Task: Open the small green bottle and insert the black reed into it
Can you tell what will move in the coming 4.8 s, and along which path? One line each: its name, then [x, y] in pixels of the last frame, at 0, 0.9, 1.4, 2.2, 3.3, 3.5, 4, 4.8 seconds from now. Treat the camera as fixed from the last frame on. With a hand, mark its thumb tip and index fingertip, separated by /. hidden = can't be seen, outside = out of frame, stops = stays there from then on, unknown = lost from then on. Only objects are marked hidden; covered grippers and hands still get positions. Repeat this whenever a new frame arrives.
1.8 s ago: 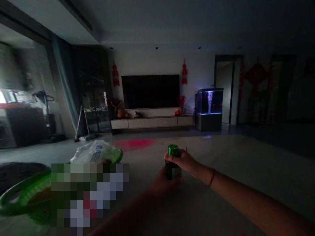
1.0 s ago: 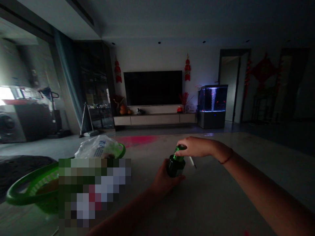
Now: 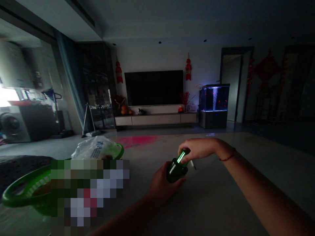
right hand: [183, 164]/[182, 159] [176, 159]/[183, 161] [181, 165]/[184, 163] [178, 157]/[177, 158] [184, 162]/[182, 154] [185, 163]/[182, 152] [188, 163]/[181, 153] [186, 165]/[182, 154]

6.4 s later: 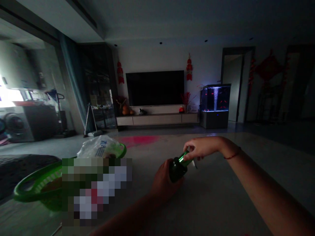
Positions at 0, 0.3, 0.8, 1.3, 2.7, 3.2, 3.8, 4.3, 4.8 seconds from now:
right hand: [184, 161]/[185, 156] [186, 160]/[186, 156] [184, 157]/[187, 156] [190, 165]/[185, 155] [188, 160]/[183, 153] [180, 152]/[189, 157] [188, 161]/[184, 153] [191, 164]/[182, 152] [185, 158]/[184, 155]

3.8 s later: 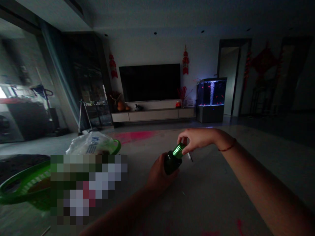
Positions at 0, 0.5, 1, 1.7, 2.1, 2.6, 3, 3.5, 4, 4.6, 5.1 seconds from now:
right hand: [183, 155]/[179, 147] [186, 158]/[178, 146] [180, 152]/[180, 149] [177, 148]/[181, 151] [184, 155]/[176, 147] [175, 147]/[182, 152] [179, 153]/[179, 147] [176, 149]/[179, 148] [181, 153]/[175, 142] [183, 153]/[177, 148] [178, 146]/[173, 144]

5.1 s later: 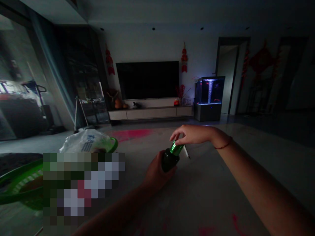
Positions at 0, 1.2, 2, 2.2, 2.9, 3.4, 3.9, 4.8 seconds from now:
shiny green bottle cap: [176, 148] [176, 148] [177, 148] [178, 150] [177, 148] [184, 142] [193, 143] [209, 149]
right hand: [176, 145]/[171, 142] [180, 151]/[172, 145] [180, 153]/[171, 145] [174, 148]/[175, 146] [178, 159]/[174, 152] [185, 152]/[181, 146] [190, 150]/[187, 143] [206, 147]/[207, 142]

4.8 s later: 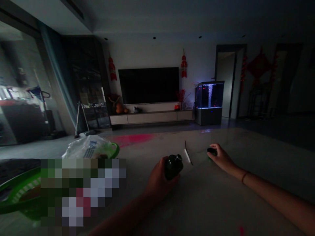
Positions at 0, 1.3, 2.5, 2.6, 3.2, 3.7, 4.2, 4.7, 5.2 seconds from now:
small green glass bottle: [173, 168] [174, 168] [175, 152] stops
short white stick: [188, 156] [188, 156] [188, 156] [188, 156] [188, 156] [182, 153] [178, 142] [172, 126] [168, 133]
left hand: [178, 177]/[171, 159] [177, 177]/[173, 161] [172, 171]/[170, 161] [172, 171]/[170, 162] [171, 170]/[172, 164] [171, 171]/[173, 166] [171, 171]/[172, 164] [169, 171]/[171, 165] [170, 172]/[174, 170]
right hand: [209, 152]/[210, 147] [175, 174]/[175, 159] [173, 151]/[174, 143] [174, 150]/[174, 143] [186, 150]/[184, 150] [192, 157]/[190, 158] [195, 157]/[194, 158] [179, 129]/[179, 128] [175, 138]/[175, 135]

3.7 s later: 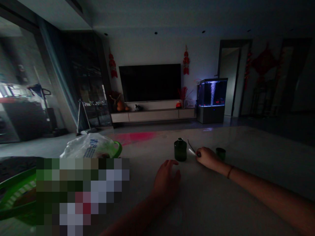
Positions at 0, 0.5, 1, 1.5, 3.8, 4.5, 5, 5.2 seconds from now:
short white stick: [192, 153] [190, 140] [186, 122] [180, 131] hidden hidden hidden hidden
thin black reed: [193, 150] [193, 150] [193, 150] [193, 150] [196, 137] [199, 112] [194, 117] [194, 122]
left hand: [177, 172]/[179, 166] [177, 172]/[178, 164] [175, 171]/[177, 164] [177, 173]/[180, 170] [177, 172]/[180, 169] [176, 173]/[180, 172] stops
right hand: [198, 156]/[196, 157] [202, 156]/[200, 157] [185, 127]/[185, 126] [180, 136]/[180, 133] [191, 138]/[191, 140] [188, 119]/[187, 120] [185, 127]/[185, 128] [184, 130]/[184, 133]

